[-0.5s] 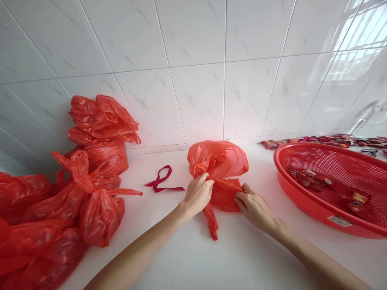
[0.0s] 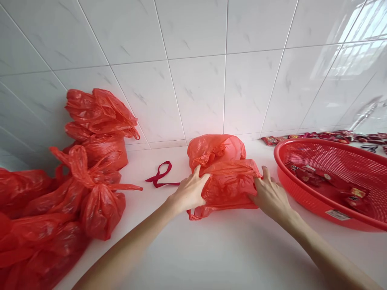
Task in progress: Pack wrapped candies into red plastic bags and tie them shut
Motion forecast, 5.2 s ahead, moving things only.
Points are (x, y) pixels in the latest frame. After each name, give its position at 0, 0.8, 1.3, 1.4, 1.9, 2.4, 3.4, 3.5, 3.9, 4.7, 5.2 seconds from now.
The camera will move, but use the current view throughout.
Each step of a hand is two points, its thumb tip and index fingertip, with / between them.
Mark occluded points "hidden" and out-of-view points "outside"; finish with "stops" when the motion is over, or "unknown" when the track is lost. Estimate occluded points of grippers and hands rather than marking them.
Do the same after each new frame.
red plastic bag: (227, 185) (229, 193) (230, 191) (230, 195) (226, 201) (229, 195) (230, 196) (229, 200) stops
left hand: (203, 201)/(207, 184) (197, 191)/(205, 185) (205, 190)/(211, 199) (207, 192)/(211, 201) (203, 217)/(210, 199) (205, 208)/(207, 201) (225, 208)/(231, 201) (241, 250)/(251, 244) (250, 278)/(262, 279) (248, 273)/(259, 278) (247, 272)/(255, 279)
right hand: (251, 190)/(252, 186) (256, 195)/(258, 191) (252, 188)/(240, 180) (250, 189)/(234, 189) (248, 212)/(247, 199) (242, 204)/(241, 189) (242, 196)/(235, 192) (249, 187)/(239, 176) (319, 176)/(315, 140) (315, 162)/(308, 161) unknown

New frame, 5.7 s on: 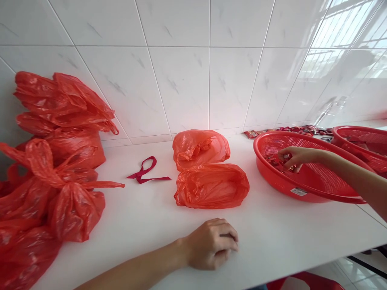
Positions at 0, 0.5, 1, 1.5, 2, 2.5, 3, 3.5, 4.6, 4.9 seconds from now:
handful of wrapped candies: (288, 163) (279, 168) (282, 167) (278, 162) (278, 167) (253, 153) (220, 180) (216, 187) (210, 194) (209, 194)
left hand: (229, 250)/(235, 254) (229, 250)/(236, 255) (229, 250)/(236, 255) (230, 251)/(236, 255) (229, 249)/(236, 255) (223, 231)/(233, 227) (221, 228)/(228, 225) (214, 203)/(216, 199) (199, 187)/(199, 180) (205, 196)/(205, 183)
right hand: (283, 165)/(285, 165) (277, 173)/(267, 170) (275, 169)/(265, 169) (271, 164)/(268, 166) (270, 169)/(267, 170) (243, 155)/(238, 150) (208, 179)/(210, 176) (211, 178)/(212, 182) (206, 187)/(205, 188) (207, 184)/(210, 190)

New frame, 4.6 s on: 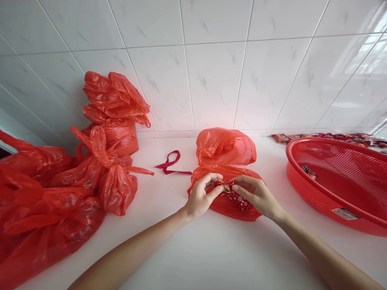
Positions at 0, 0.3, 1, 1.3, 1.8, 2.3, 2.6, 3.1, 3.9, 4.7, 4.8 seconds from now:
red plastic bag: (226, 192) (226, 192) (226, 192) (226, 192) (226, 192) (226, 192) (226, 192) (226, 192) (228, 185) (231, 171) (230, 171)
handful of wrapped candies: (235, 195) (234, 195) (233, 193) (234, 191) (233, 186) (238, 187) (237, 186) (237, 191) (231, 187) (225, 177) (225, 176)
left hand: (223, 186)/(222, 179) (229, 196)/(228, 182) (221, 189)/(223, 187) (225, 181)/(229, 181) (228, 180)/(229, 170) (237, 189)/(235, 173) (234, 191)/(232, 167) (230, 195)/(238, 184) (221, 185)/(223, 186) (194, 168)/(213, 159) (193, 166)/(208, 152)
right hand: (232, 186)/(229, 188) (234, 184)/(234, 190) (243, 188)/(235, 179) (239, 194)/(233, 182) (239, 184)/(234, 180) (242, 177)/(245, 189) (242, 177)/(241, 186) (245, 187)/(246, 186) (245, 185)/(236, 176) (263, 170)/(252, 163) (269, 167)/(259, 162)

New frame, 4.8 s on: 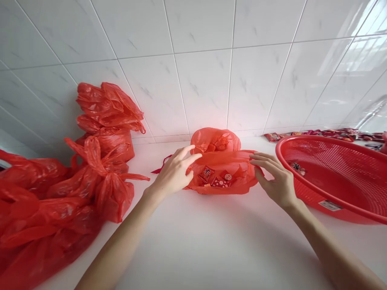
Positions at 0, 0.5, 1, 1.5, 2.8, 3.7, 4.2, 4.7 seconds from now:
red plastic bag: (221, 172) (219, 173) (210, 168) (233, 199) (232, 192) (233, 176) (234, 181) (240, 178)
handful of wrapped candies: (218, 178) (211, 174) hidden hidden hidden hidden hidden hidden
left hand: (187, 170)/(201, 156) (179, 154)/(186, 140) (196, 102)/(196, 93) (222, 118)/(224, 102) (237, 127)/(232, 120) (229, 132)/(248, 125) (236, 124)/(236, 118) (230, 167)/(240, 173)
right hand: (258, 166)/(247, 162) (262, 149)/(258, 142) (255, 113)/(256, 100) (328, 158)/(281, 111) (229, 130)/(233, 153) (227, 152)/(226, 152) (232, 130)/(242, 155) (232, 135)/(230, 145)

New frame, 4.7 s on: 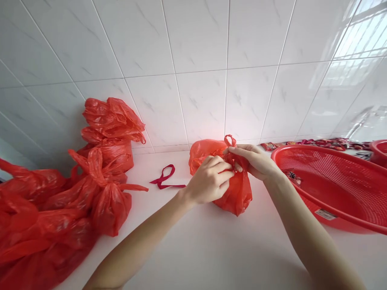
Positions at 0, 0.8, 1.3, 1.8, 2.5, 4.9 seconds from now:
red plastic bag: (235, 187) (225, 182) (220, 180) (217, 173) (226, 179) hidden
left hand: (226, 176)/(236, 182) (225, 150)/(229, 155) (215, 146)/(215, 153) (207, 147)/(203, 152) (236, 145)/(232, 148) unknown
right hand: (227, 146)/(226, 155) (226, 153)/(223, 162) (227, 164)/(220, 166) (235, 171)/(234, 178) (229, 155)/(226, 136) (240, 188)/(238, 189)

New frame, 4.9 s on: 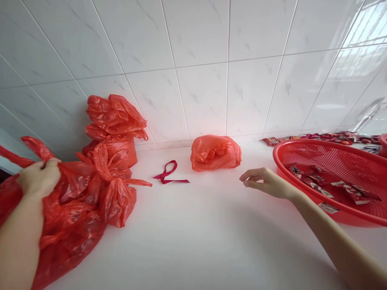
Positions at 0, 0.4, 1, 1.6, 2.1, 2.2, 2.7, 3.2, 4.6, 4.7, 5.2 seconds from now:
red plastic bag: (213, 151) (213, 151) (209, 147) (220, 140) (239, 159) (238, 158) (220, 164) (222, 177) (230, 179) (228, 179) (227, 187)
rounded red plastic bag of spare bags: (216, 154) (216, 154) (213, 148) (227, 145) (240, 147) stops
right hand: (241, 182)/(240, 183) (235, 198)/(232, 197) (237, 194)/(228, 176) (229, 192)/(228, 164) (244, 167)/(236, 159) (246, 166)/(241, 160) (258, 165)/(253, 158) (256, 189)/(241, 164) (248, 168)/(246, 173) (249, 167)/(246, 170) (242, 175)/(236, 176)

